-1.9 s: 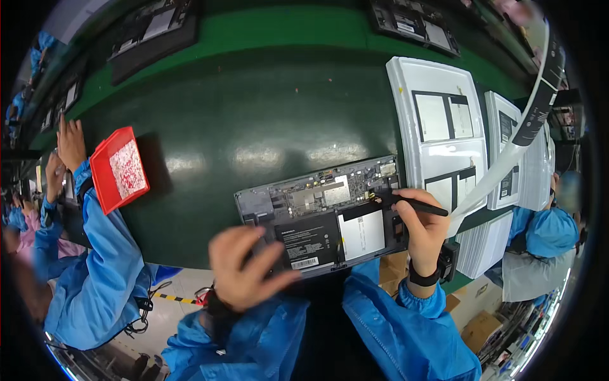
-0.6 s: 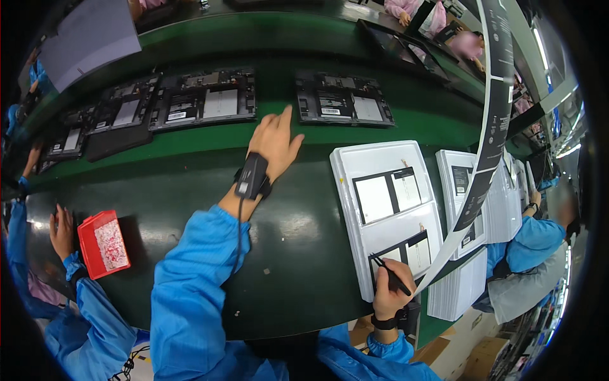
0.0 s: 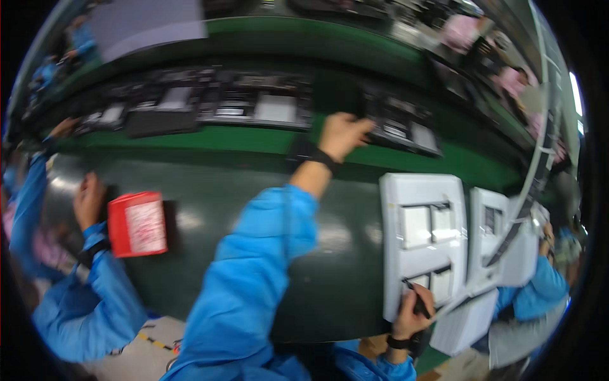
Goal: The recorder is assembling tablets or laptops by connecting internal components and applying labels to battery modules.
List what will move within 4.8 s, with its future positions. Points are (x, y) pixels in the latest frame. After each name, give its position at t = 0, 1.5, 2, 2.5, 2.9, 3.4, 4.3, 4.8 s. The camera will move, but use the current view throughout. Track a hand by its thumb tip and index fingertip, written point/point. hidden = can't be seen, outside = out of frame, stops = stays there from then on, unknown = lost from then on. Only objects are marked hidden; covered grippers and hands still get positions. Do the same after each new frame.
open tablet chassis: (400, 122) (402, 136) (325, 245) (335, 303) (335, 319) (334, 314) stops
black tweezers: (417, 298) (416, 297) (432, 299) (378, 322) (371, 305) (364, 302) (364, 306) (367, 299)
left hand: (370, 122)/(364, 124) (371, 123)/(377, 124) (246, 242)/(258, 232) (321, 261)/(318, 244) (330, 292)/(332, 284) (322, 295)/(327, 286) (324, 296)/(327, 287) (316, 294)/(325, 286)
right hand: (411, 293)/(414, 287) (409, 288)/(415, 284) (429, 296)/(429, 288) (356, 325)/(366, 314) (353, 303)/(361, 294) (346, 301)/(351, 293) (347, 301)/(351, 294) (353, 297)/(357, 290)

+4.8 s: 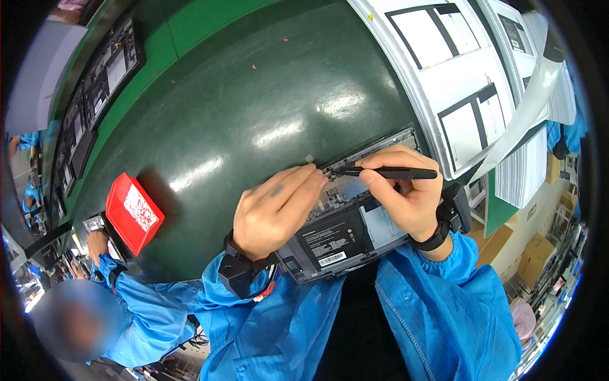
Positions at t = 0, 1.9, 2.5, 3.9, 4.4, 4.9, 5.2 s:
open tablet chassis: (344, 208) (341, 204) (345, 202) (345, 199) (348, 177) (222, 14) outside
black tweezers: (385, 172) (391, 165) (398, 159) (440, 169) (460, 166) (378, 141) (483, 81)
left hand: (314, 187)/(317, 174) (323, 172)/(316, 163) (327, 182)/(337, 165) (260, 233)/(250, 222) (266, 226)/(244, 169) (155, 68)/(159, 51) (179, 45)/(147, 46)
right hand: (364, 176)/(364, 163) (365, 167)/(365, 155) (369, 162)/(370, 153) (412, 176)/(413, 165) (419, 172)/(420, 159) (363, 165)/(367, 133) (474, 90)/(474, 85)

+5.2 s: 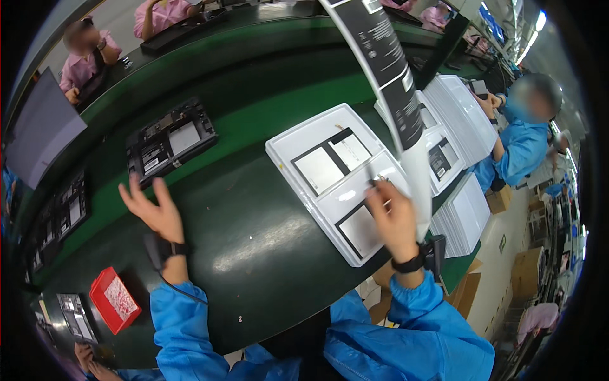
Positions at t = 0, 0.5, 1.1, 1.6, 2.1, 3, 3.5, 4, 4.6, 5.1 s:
black tweezers: (374, 183) (405, 168) (400, 174) stops
white tray with two batteries: (341, 186) (340, 198) (286, 222) (296, 213) stops
long strip of black labels: (395, 95) (395, 95) (317, 113) (356, 152) (370, 188) (387, 186) (371, 88) stops
black barcode label: (404, 114) (404, 114) (326, 127) (393, 240) (406, 268) (512, 254) (316, 261) (274, 200) stops
black barcode label: hidden hidden (296, 54) (375, 205) (392, 241) (397, 228) hidden hidden hidden hidden
left hand: (155, 181)/(132, 175) (324, 244)/(311, 227) (267, 254)/(249, 251) (388, 202)/(391, 190) (391, 238)/(399, 233) (410, 257)/(398, 272) (311, 264)/(312, 265) (234, 228)/(227, 207) (234, 225)/(241, 203) (240, 221)/(257, 205)
right hand: (370, 193)/(373, 187) (407, 171)/(405, 175) (395, 196)/(389, 182) (406, 280)/(411, 279) (421, 253)/(422, 246) (520, 244)/(511, 244) (346, 238)/(345, 214) (293, 192)/(296, 198) (293, 194)/(295, 200) (296, 200)/(299, 198)

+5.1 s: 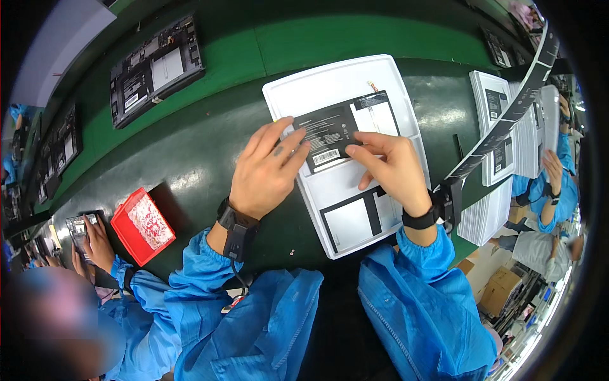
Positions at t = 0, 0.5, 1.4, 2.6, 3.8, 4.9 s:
white tray with two batteries: (349, 162) (349, 162) (349, 162) (349, 162) (349, 162) (376, 140)
long strip of black labels: (509, 119) (509, 119) (503, 140) (483, 147) stops
black barcode label: (326, 136) (327, 130) (362, 113) stops
black barcode label: hidden hidden (453, 222) (484, 276) (372, 199) (368, 191)
left hand: (281, 157)/(305, 143) (358, 191)/(362, 161) (451, 191)/(455, 186) (418, 260)/(412, 230) (318, 203)/(317, 181) (398, 256)/(413, 218)
right hand: (353, 150)/(354, 143) (420, 227)/(420, 217) (463, 213)/(467, 205) (495, 243)/(493, 239) (394, 200)/(391, 200) (439, 158)/(443, 154)

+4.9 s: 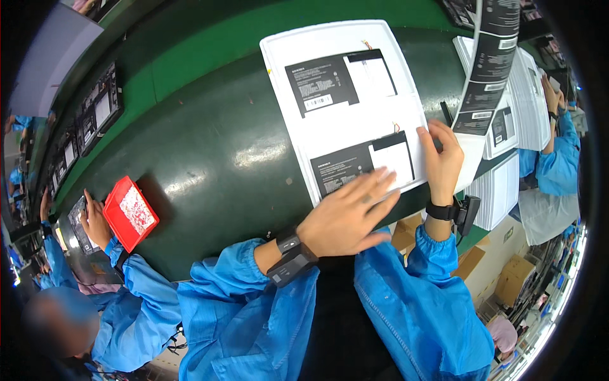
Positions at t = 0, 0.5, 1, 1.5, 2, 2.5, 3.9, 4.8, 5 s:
white tray with two batteries: (348, 118) (358, 104) (227, 177) (225, 170) stops
long strip of black labels: (487, 81) (487, 81) (487, 81) (390, 82) (393, 80) (431, 56) (452, 42) stops
black barcode label: (319, 86) (303, 88) (182, 162) (187, 158) stops
black barcode label: (341, 171) (336, 184) (218, 239) (217, 225) stops
black barcode label: (473, 122) (473, 122) (473, 122) (438, 176) (447, 174) (451, 140) (313, 87) stops
black barcode label: hidden hidden (444, 117) (399, 139) (403, 139) (433, 90) hidden (438, 115) (438, 115)
left hand: (381, 243)/(394, 198) (289, 134)/(281, 144) (177, 205)/(167, 192) (413, 158)/(411, 133) (413, 136)/(419, 131) (408, 227)/(396, 135) (274, 105)/(291, 88) (381, 170)/(386, 122) (402, 160)/(393, 109)
right hand: (423, 131)/(429, 127) (441, 132)/(442, 127) (472, 131)/(485, 120) (432, 167)/(436, 156) (438, 168)/(444, 160) (457, 172)/(462, 171) (340, 89)/(341, 94) (478, 156)/(474, 148) (458, 142)/(462, 127)

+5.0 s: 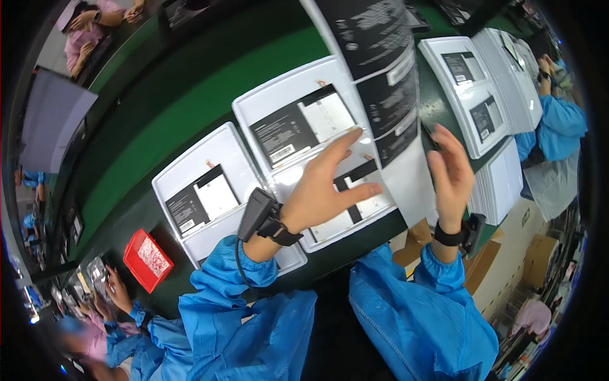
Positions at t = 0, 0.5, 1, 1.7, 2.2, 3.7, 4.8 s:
white tray with two batteries: (312, 160) (312, 160) (312, 160) (312, 160) (312, 160) (312, 160) (296, 158)
long strip of black labels: (388, 100) (350, 88) (370, 103) (421, 85) (349, 102) stops
black barcode label: (283, 135) (283, 135) (283, 135) (283, 135) (283, 135) (283, 135) (252, 136)
black barcode label: (397, 138) (400, 163) hidden hidden (467, 186) (329, 207) (300, 225)
left hand: (372, 188)/(359, 139) (390, 148)/(401, 134) (405, 175)/(410, 152) (414, 184)/(422, 173) (347, 169)/(317, 125) (308, 232)/(312, 219) (253, 206)/(251, 205)
right hand: (434, 154)/(436, 138) (419, 140)/(425, 127) (426, 171)/(435, 159) (446, 165)/(453, 156) (496, 203)/(495, 197) (347, 206)/(348, 203) (400, 168)/(400, 153)

